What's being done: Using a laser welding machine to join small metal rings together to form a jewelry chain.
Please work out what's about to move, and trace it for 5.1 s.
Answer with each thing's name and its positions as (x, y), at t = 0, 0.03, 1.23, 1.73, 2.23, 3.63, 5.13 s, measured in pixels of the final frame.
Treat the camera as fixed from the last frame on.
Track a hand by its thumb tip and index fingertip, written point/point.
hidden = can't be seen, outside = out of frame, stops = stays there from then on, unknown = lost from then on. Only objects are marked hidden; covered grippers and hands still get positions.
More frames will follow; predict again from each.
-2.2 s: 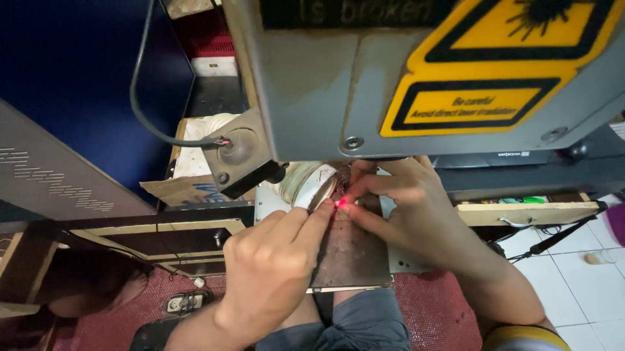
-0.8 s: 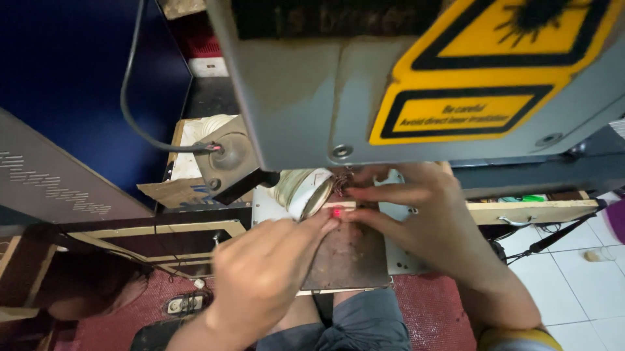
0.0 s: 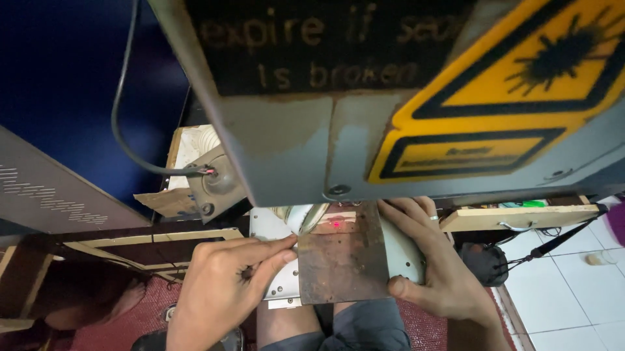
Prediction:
handful of small metal rings: (244, 274) (244, 274) (244, 271) (244, 276) (245, 277) (233, 272) (286, 277)
left hand: (293, 258)/(293, 245) (293, 258)/(293, 244) (293, 256)/(292, 237) (299, 267)/(294, 238) (299, 268)/(294, 239) (275, 243)/(275, 232) (329, 256)/(331, 225)
right hand: (392, 286)/(377, 204) (392, 286)/(378, 204) (439, 183)/(432, 181) (397, 298)/(378, 202) (396, 294)/(378, 202) (412, 184)/(438, 166) (373, 163)/(365, 131)

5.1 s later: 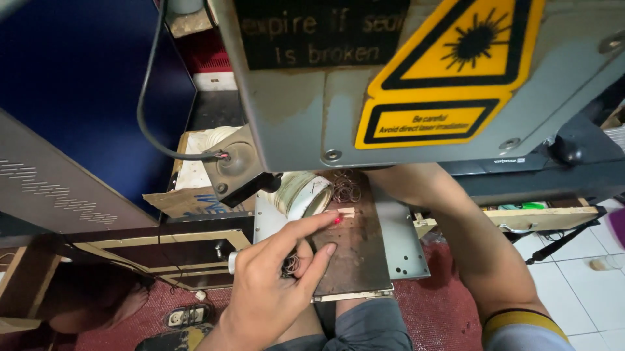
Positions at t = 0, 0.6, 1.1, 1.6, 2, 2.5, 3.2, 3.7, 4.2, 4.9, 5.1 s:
handful of small metal rings: (289, 264) (301, 262) (311, 261) (287, 268) (290, 266) (293, 263) (287, 268) hidden hidden (252, 263) (251, 262)
small metal ring: hidden hidden (317, 253) (343, 240) (350, 243) (344, 238) (340, 235) (333, 211) (337, 210) (339, 216) (339, 216)
left hand: (330, 245)/(332, 215) (327, 252)/(341, 195) (333, 247)/(336, 192) (341, 243)/(341, 235) (341, 243)/(341, 231) (337, 243)/(336, 235) (325, 245)/(326, 235) (319, 220)/(319, 219) (316, 216)/(318, 233) (299, 253)/(297, 244) (300, 253)/(299, 241)
right hand: (372, 161)/(364, 130) (328, 253)/(321, 251) (324, 252)/(329, 249) (355, 234)/(355, 233) (356, 252)/(356, 233) (346, 248)/(353, 236) (353, 234)/(353, 230) (343, 211)/(351, 206) (344, 209)/(351, 209) (391, 270)/(379, 199) (391, 271)/(373, 196)

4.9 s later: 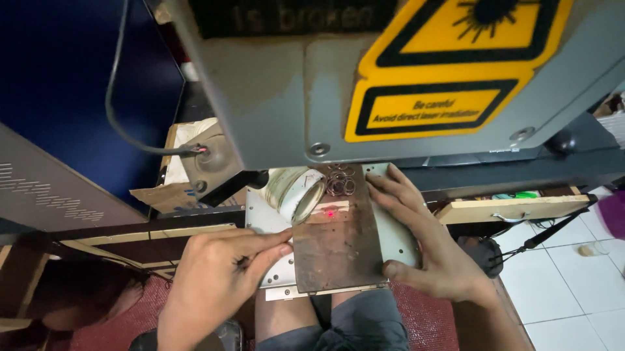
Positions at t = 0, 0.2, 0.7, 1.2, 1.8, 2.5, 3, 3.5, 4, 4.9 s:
handful of small metal rings: (241, 262) (241, 261) (241, 260) (239, 262) (232, 265) (280, 277) (289, 263) (287, 262) (309, 265) (282, 276)
left hand: (290, 251)/(288, 242) (291, 251)/(290, 238) (288, 249)/(287, 238) (277, 237)/(280, 220) (273, 235)/(269, 222) (322, 252)/(317, 242) (331, 243)/(334, 230) (321, 241)/(326, 207) (321, 270)/(340, 194) (336, 248)/(333, 241)
right hand: (385, 268)/(372, 194) (385, 270)/(366, 191) (401, 265)/(373, 182) (405, 178)/(429, 168) (404, 176)/(432, 159) (372, 199)/(369, 192) (340, 180)/(347, 140) (363, 162)/(343, 148) (324, 271)/(324, 264) (350, 239)/(351, 234)

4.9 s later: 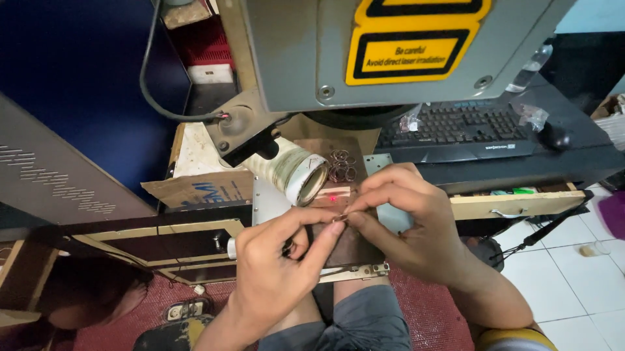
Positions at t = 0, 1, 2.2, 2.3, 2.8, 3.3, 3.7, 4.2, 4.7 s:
handful of small metal rings: (288, 249) hidden (254, 250) (252, 248) (251, 244) (251, 245) (249, 246) (243, 245) (239, 246)
small metal ring: (341, 218) (332, 193) stops
left hand: (338, 223)/(335, 217) (310, 191)/(310, 219) (294, 234)/(296, 221) (294, 235)/(294, 224) (296, 236)/(294, 223) (296, 238)/(294, 224) (287, 229)/(287, 219) (282, 224)/(287, 219) (272, 224)/(281, 218)
right hand: (351, 214)/(351, 210) (341, 192)/(344, 187) (383, 247)/(367, 173) (385, 247)/(368, 172) (383, 245)/(368, 172) (384, 247)/(366, 172) (409, 155)/(426, 116) (394, 174)/(436, 136) (394, 173)/(431, 139)

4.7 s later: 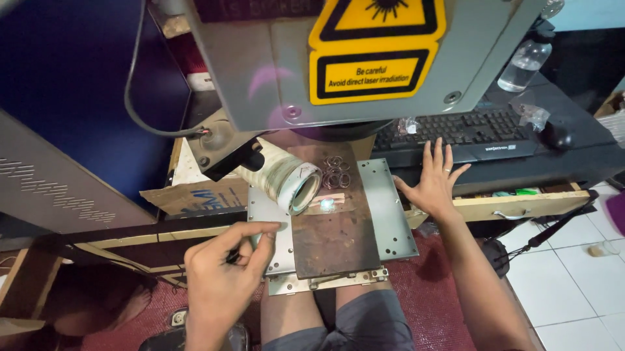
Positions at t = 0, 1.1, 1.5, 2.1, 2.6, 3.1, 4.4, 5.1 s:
handful of small metal rings: (232, 256) (282, 248) (283, 249) (304, 254) (300, 250) (277, 256) hidden hidden
small metal ring: (327, 205) (331, 173) hidden hidden hidden hidden hidden hidden
small metal ring: hidden hidden hidden hidden hidden (333, 223) (320, 204) (324, 202)
left hand: (265, 233)/(274, 227) (317, 228)/(317, 194) (319, 233)/(303, 175) (333, 236)/(309, 171) (338, 242)/(325, 178) (324, 228)/(324, 223) (302, 219)/(301, 211) (307, 194)/(301, 228)
right hand: (393, 178)/(429, 142) (329, 172)/(333, 178) (341, 145)/(339, 142) (311, 256)/(310, 249) (322, 240)/(320, 247) (344, 223)/(348, 226) (334, 201)/(339, 197) (334, 201)/(337, 200)

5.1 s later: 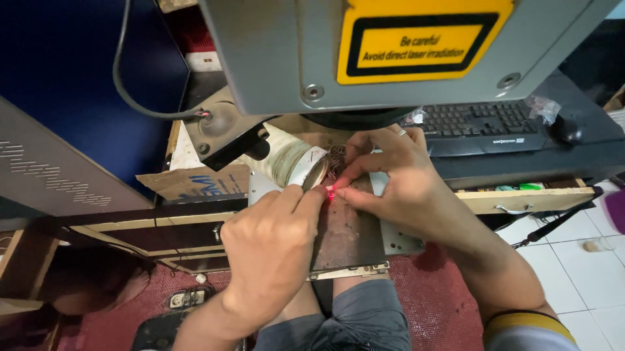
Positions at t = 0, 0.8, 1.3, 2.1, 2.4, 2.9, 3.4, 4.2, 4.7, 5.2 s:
handful of small metal rings: hidden (248, 252) (250, 246) (243, 247) (242, 247) (237, 246) (256, 245) (276, 242) (307, 247) (308, 246)
left hand: (311, 182)/(305, 218) (285, 229)/(288, 222) (285, 229)/(288, 220) (279, 224)/(284, 213) (280, 223)/(282, 215) (273, 222)/(275, 214) (298, 220)/(301, 202) (313, 219)/(316, 189) (323, 236)/(333, 174) (328, 239)/(322, 161)
right hand: (339, 190)/(342, 189) (386, 257)/(365, 177) (385, 257)/(366, 179) (398, 170)/(430, 129) (400, 172)/(441, 132) (403, 168)/(446, 130) (362, 200)/(365, 179) (342, 140)/(341, 120) (321, 246)/(319, 240) (320, 238)/(313, 242)

